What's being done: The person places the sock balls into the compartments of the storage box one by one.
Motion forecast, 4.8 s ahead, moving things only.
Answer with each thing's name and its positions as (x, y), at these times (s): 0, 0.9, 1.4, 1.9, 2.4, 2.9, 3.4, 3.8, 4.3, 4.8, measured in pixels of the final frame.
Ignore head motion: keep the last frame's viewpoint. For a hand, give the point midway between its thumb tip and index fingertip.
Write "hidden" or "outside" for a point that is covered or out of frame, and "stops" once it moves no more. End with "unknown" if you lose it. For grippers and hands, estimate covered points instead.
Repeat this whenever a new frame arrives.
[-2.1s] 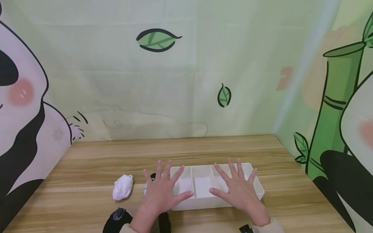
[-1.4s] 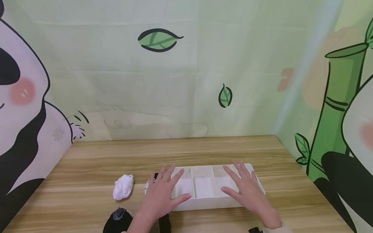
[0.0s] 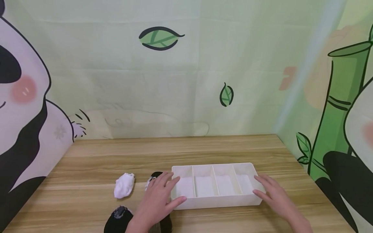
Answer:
left hand: (182, 181) (178, 183) (174, 185) (167, 186) (161, 187) (153, 190) (141, 190) (131, 191) (127, 196) (126, 208)

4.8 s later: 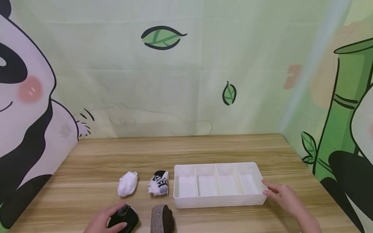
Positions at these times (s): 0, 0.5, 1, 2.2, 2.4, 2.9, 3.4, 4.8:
black sock ball with blue trim: (124, 219) (126, 220) (130, 220) (131, 216) (131, 215) (135, 211) (137, 206) (149, 192)
left hand: (130, 206) (134, 208) (138, 208) (138, 203) (139, 202) (142, 196) (145, 191) (156, 176)

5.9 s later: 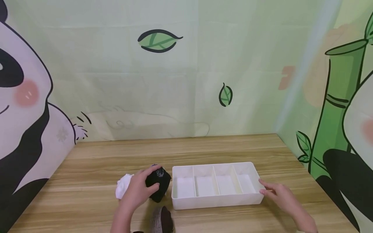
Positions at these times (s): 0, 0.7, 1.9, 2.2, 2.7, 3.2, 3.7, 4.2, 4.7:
black sock ball with blue trim: (159, 183) (167, 178) (179, 180) (181, 181) (184, 186) stops
left hand: (160, 170) (169, 166) (181, 167) (183, 168) (183, 169) (182, 168) (180, 172) (176, 179) (171, 189)

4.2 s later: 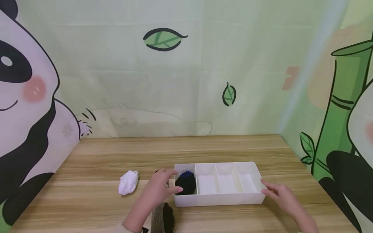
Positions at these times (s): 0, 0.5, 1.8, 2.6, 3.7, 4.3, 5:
brown and grey sock ball: (163, 218) (163, 218) (163, 218) (166, 218) (170, 217) (174, 214) (176, 212)
left hand: (179, 176) (173, 186) (166, 209) (169, 206) (175, 208) (178, 205) (180, 201)

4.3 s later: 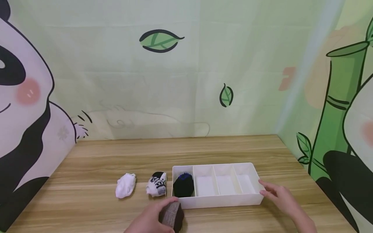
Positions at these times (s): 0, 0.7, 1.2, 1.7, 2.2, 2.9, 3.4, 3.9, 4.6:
brown and grey sock ball: (172, 217) (174, 214) (183, 201) (189, 188) (192, 183) (198, 178) (202, 177) (204, 184) (204, 184)
left hand: (176, 208) (178, 204) (186, 191) (192, 177) (193, 172) (199, 168) (202, 168) (199, 171) (195, 172)

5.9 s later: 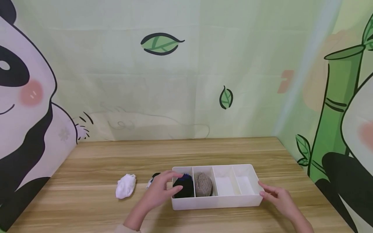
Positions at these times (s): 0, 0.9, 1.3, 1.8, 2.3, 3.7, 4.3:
left hand: (181, 176) (162, 175) (153, 175) (144, 174) (136, 173) (133, 178) (134, 181)

